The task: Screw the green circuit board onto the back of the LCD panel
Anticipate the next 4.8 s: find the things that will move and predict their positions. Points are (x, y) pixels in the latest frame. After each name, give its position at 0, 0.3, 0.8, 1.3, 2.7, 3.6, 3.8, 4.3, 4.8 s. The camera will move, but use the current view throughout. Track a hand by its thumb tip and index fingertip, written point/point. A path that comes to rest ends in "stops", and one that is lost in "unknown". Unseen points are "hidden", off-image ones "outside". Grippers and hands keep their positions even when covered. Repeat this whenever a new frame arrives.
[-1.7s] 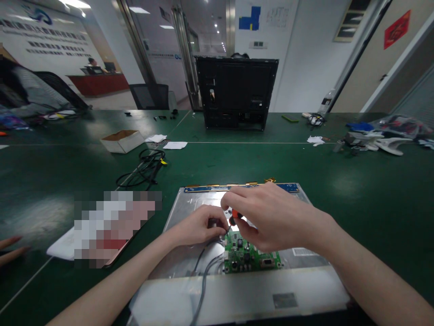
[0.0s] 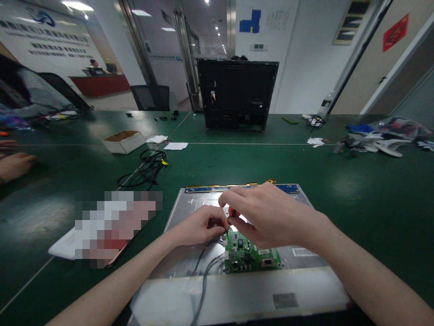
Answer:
right hand: (234, 219)/(230, 215) (231, 218)/(230, 213) (235, 219)/(229, 216) (230, 216)/(232, 212) (226, 217)/(228, 217) (225, 224)/(225, 219) (231, 221)/(227, 214) (225, 215)/(232, 213) (229, 216)/(228, 208)

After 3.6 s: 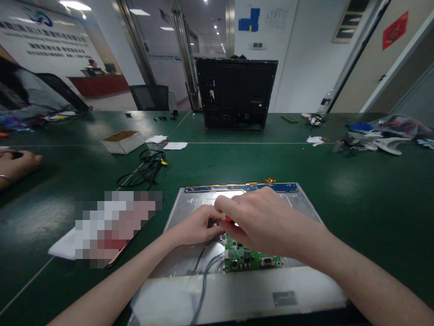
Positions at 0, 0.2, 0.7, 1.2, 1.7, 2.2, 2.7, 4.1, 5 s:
orange and black screwdriver: (229, 220) (229, 216) (233, 214) stops
right hand: (225, 223)/(224, 218) (230, 220)/(226, 213) (224, 214)/(231, 212) (228, 215)/(227, 207) (228, 216)/(226, 207) (225, 216)/(235, 211) (230, 218)/(231, 212) stops

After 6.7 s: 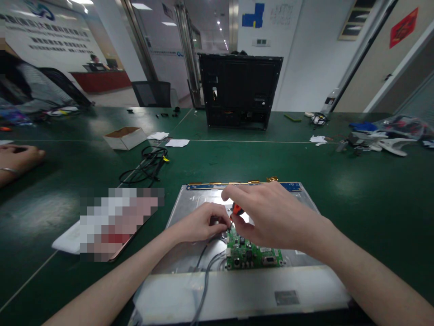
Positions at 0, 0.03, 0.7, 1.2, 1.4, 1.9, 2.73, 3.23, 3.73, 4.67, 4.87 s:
right hand: (237, 216)/(231, 209) (235, 216)/(231, 208) (238, 213)/(233, 208) (229, 211)/(234, 210) (234, 217)/(228, 207) (232, 214)/(233, 210) (235, 215)/(233, 210) (235, 214)/(234, 208) (229, 216)/(236, 213) (235, 220)/(230, 213) (229, 220)/(234, 214)

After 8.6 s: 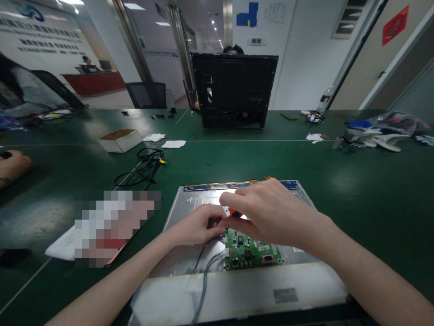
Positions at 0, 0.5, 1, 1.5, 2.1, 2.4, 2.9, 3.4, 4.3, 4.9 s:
right hand: (224, 222)/(230, 214) (228, 214)/(230, 210) (232, 214)/(228, 209) (230, 213)/(230, 209) (226, 218)/(227, 210) (230, 217)/(226, 209) (231, 218)/(227, 211) (231, 217)/(225, 209) (230, 215)/(224, 206) (233, 215)/(227, 209)

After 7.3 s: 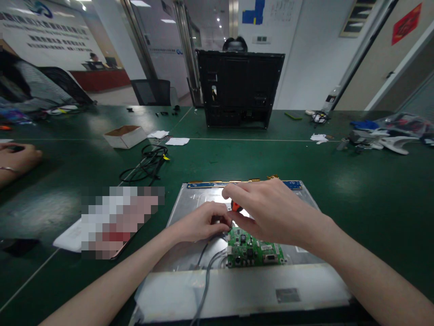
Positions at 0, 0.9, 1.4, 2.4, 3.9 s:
orange and black screwdriver: (236, 207) (247, 194) (246, 195) (253, 198) (250, 215)
left hand: (229, 227)/(230, 229) (226, 211)/(227, 211) (227, 208)/(228, 210) (221, 236)/(224, 241) (224, 266)/(232, 271)
right hand: (232, 212)/(231, 204) (242, 198)/(239, 189) (243, 199)/(240, 189) (248, 203)/(245, 194) (246, 218)/(247, 215)

